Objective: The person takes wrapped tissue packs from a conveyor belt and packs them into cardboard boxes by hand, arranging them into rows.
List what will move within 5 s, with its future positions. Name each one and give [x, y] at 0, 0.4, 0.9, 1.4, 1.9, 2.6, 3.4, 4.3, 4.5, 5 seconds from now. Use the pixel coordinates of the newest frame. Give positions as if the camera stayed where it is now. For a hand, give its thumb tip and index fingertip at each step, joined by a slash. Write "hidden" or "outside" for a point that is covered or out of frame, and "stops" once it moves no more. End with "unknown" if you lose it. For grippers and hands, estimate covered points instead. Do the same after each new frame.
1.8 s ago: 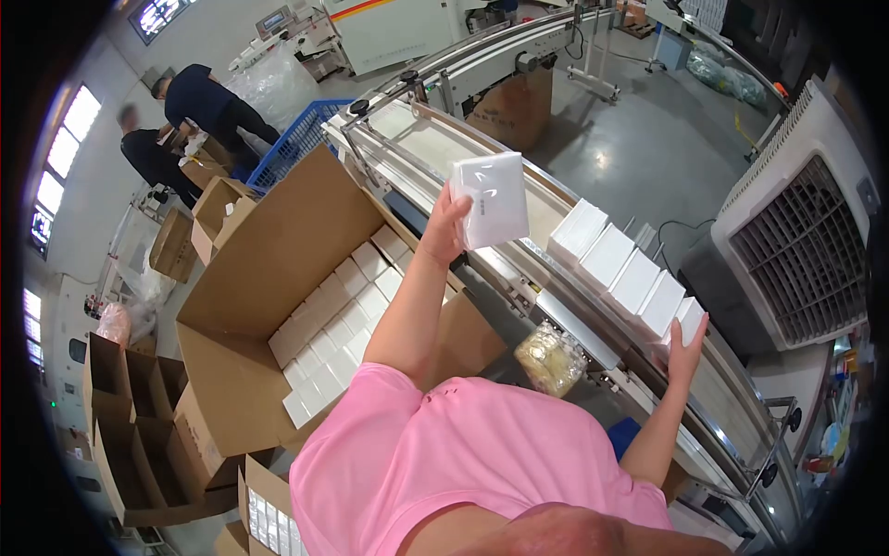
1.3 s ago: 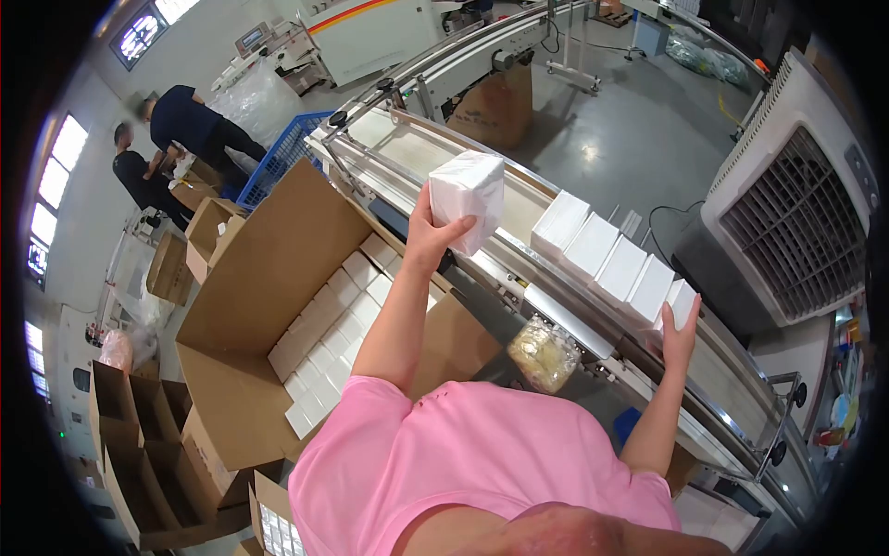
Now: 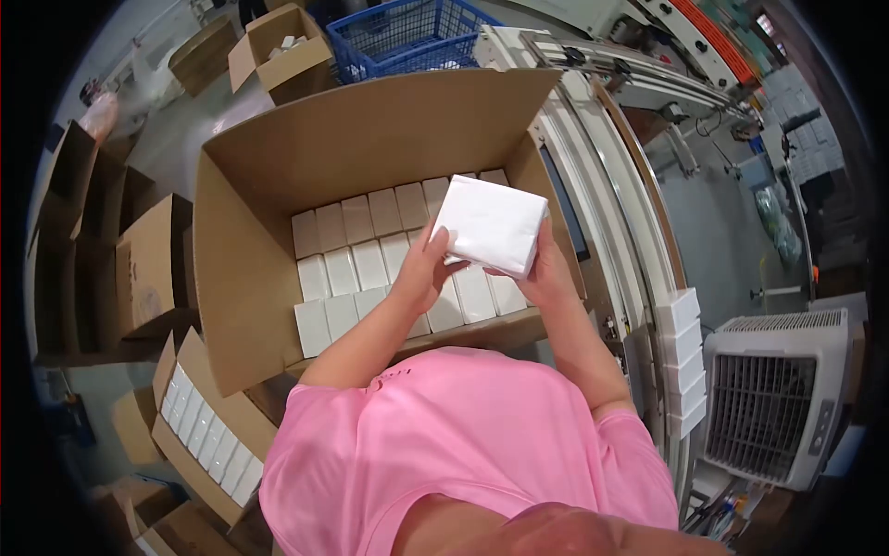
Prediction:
white wrapped tissue pack: [490, 225] [491, 235] [503, 266] [533, 216] [529, 220] [502, 182] [473, 183] [469, 192] stops
white wrapped tissue pack: hidden [463, 189] [463, 189] [463, 189] [458, 183] [430, 169] [305, 261] [305, 269] stops
left hand: [447, 230]/[453, 214] [473, 258]/[443, 209] [458, 268]/[440, 214] [451, 234]/[446, 220] [466, 205]/[455, 183] [445, 189]/[406, 160] [309, 277]/[283, 245] [316, 287]/[294, 257] [324, 289]/[298, 257] [319, 284]/[294, 259]
right hand: [552, 216]/[506, 206] [539, 228]/[524, 213] [513, 271]/[522, 245] [537, 216]/[549, 215] [530, 224]/[550, 215] [495, 187]/[530, 172] [465, 194]/[497, 171] [468, 215]/[489, 179] [462, 206]/[482, 169] [454, 222]/[472, 207]

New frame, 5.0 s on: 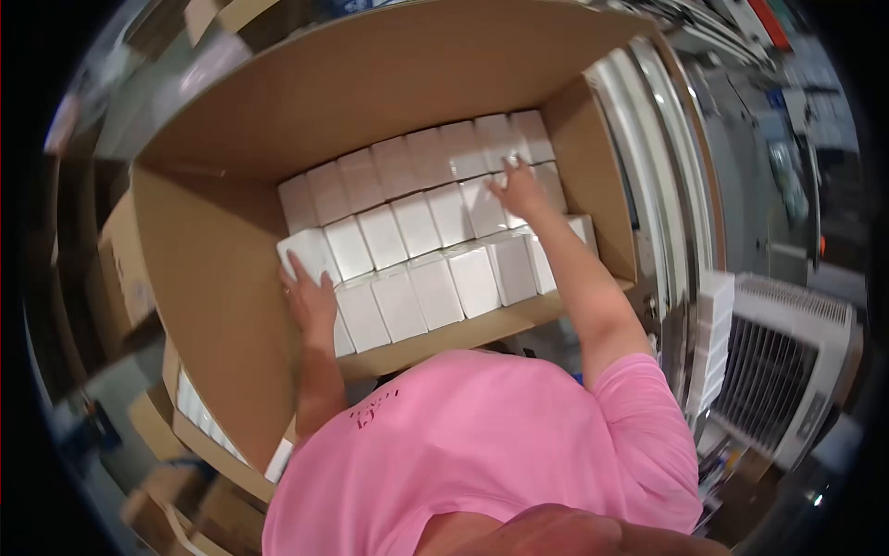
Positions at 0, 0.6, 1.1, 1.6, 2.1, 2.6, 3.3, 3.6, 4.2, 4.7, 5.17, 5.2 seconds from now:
row of five white tissue packs: [711, 343] [711, 343] [715, 351] [742, 309] [408, 229] stops
white wrapped tissue pack: hidden hidden hidden hidden hidden [712, 193] [721, 342] [714, 332] [727, 333] [578, 189] [529, 200] [531, 200]
left hand: [325, 276]/[289, 251] [602, 239]/[610, 199] [728, 336]/[732, 296] [733, 320]/[745, 219] [344, 274]/[297, 245] [335, 269]/[325, 247] [480, 196]/[455, 165] [500, 207]/[481, 178] [485, 264]/[483, 222] [482, 286]/[490, 248] stops
right hand: [486, 182]/[505, 160] [700, 395]/[705, 387] [706, 392]/[720, 392] [737, 374]/[770, 364] [476, 238]/[494, 175] [497, 249]/[489, 198] [710, 340]/[737, 341] [700, 334]/[722, 335] [729, 336]/[745, 345] [576, 220]/[609, 176] [526, 238]/[535, 194] [527, 239]/[535, 196]

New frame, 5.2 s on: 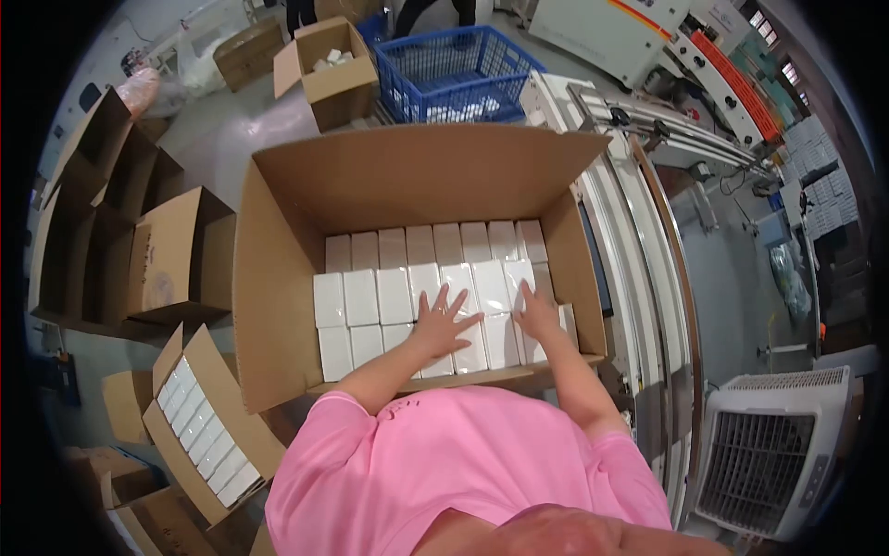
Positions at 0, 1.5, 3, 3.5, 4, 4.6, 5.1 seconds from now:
right hand: [515, 314]/[525, 281] [562, 341]/[571, 327] [562, 342]/[571, 329] [562, 340]/[571, 328] [565, 338]/[573, 328] [589, 349]/[596, 332] [688, 492]/[699, 489]

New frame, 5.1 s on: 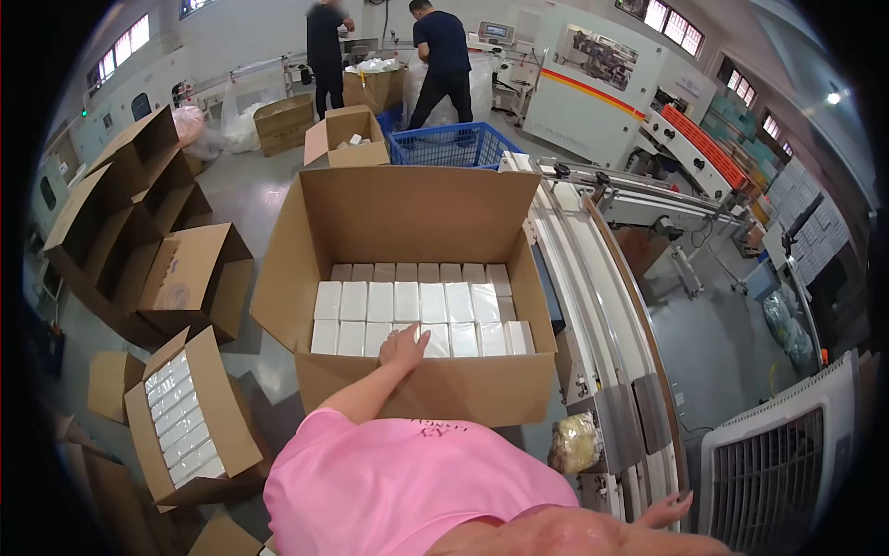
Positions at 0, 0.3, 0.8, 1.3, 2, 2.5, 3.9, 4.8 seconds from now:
white wrapped tissue pack: hidden hidden hidden hidden hidden hidden [657, 383] [509, 297]
left hand: [428, 334]/[415, 327] [428, 332]/[413, 326] [425, 335]/[411, 325] [426, 337]/[414, 327] [425, 338]/[412, 327] [425, 339]/[413, 327] [387, 335]/[382, 321] [361, 337]/[358, 326]
right hand: [678, 496]/[691, 491] [664, 508]/[665, 507] [668, 505]/[661, 509] [668, 508]/[663, 511] [668, 507]/[664, 509] [671, 507]/[664, 510] [645, 377]/[674, 371] [494, 310]/[508, 293]

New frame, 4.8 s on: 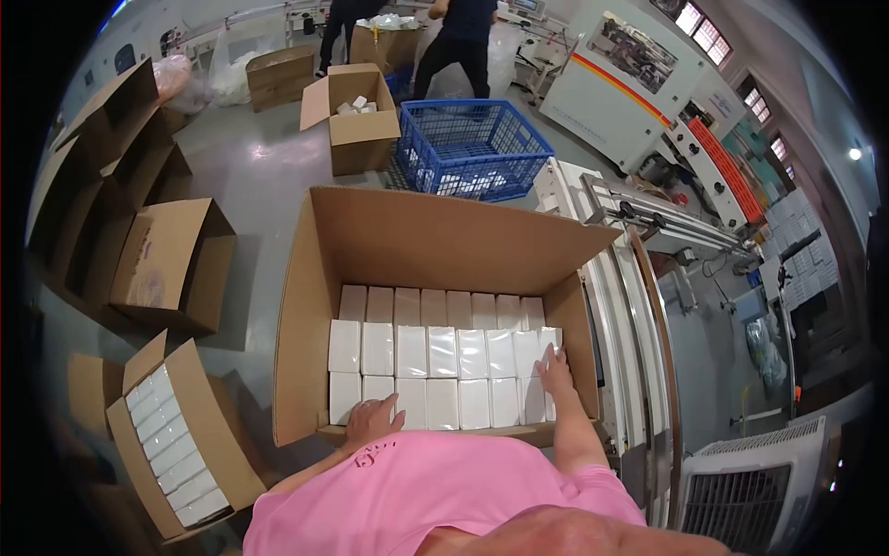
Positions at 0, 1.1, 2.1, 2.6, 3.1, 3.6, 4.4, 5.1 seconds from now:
left hand: [401, 415]/[393, 397] [399, 416]/[385, 397] [392, 408]/[380, 392] [390, 409]/[379, 391] [383, 402]/[372, 383] [387, 402]/[378, 399] stops
right hand: [537, 364]/[552, 344] [659, 507]/[662, 507] [663, 501]/[657, 504] [664, 503]/[660, 504] [665, 504]/[661, 505] [666, 504]/[662, 504] [653, 453]/[647, 463] [656, 467]/[650, 475]

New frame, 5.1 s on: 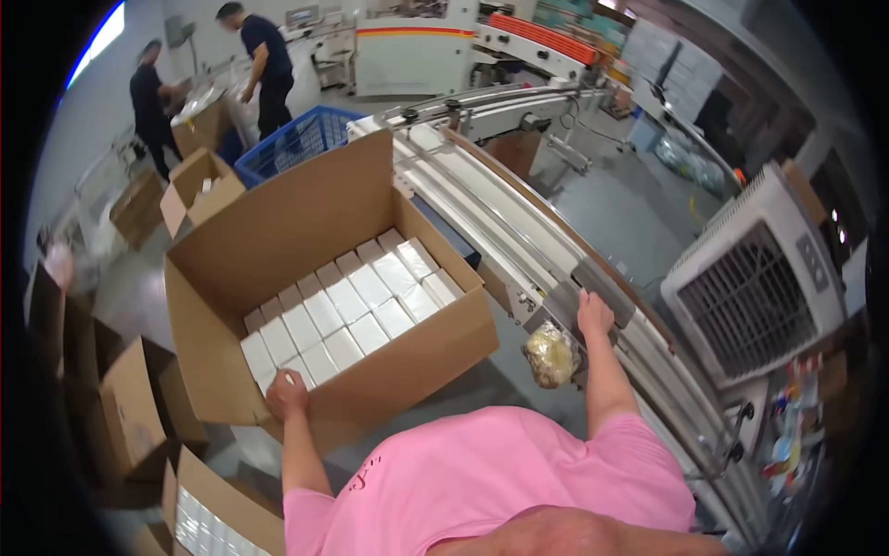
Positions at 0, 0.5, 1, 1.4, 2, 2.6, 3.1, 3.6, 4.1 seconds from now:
white wrapped tissue pack: hidden [535, 87] [535, 87] [535, 87] [535, 87] [570, 223] [595, 255] [308, 274] [231, 308]
left hand: [289, 371]/[289, 374] [294, 379]/[294, 385] [293, 377]/[293, 382] [292, 373]/[293, 379] [293, 376]/[289, 384] [294, 371]/[286, 376] [295, 375]/[288, 371] [277, 387]/[269, 380] [272, 386]/[269, 384]
right hand: [583, 291]/[590, 304] [576, 301]/[590, 301] [575, 301]/[589, 295] [575, 301]/[589, 299] [576, 289]/[584, 291] [551, 229]/[580, 217] [599, 256]/[622, 231] [308, 276]/[317, 242] [230, 321]/[229, 287]

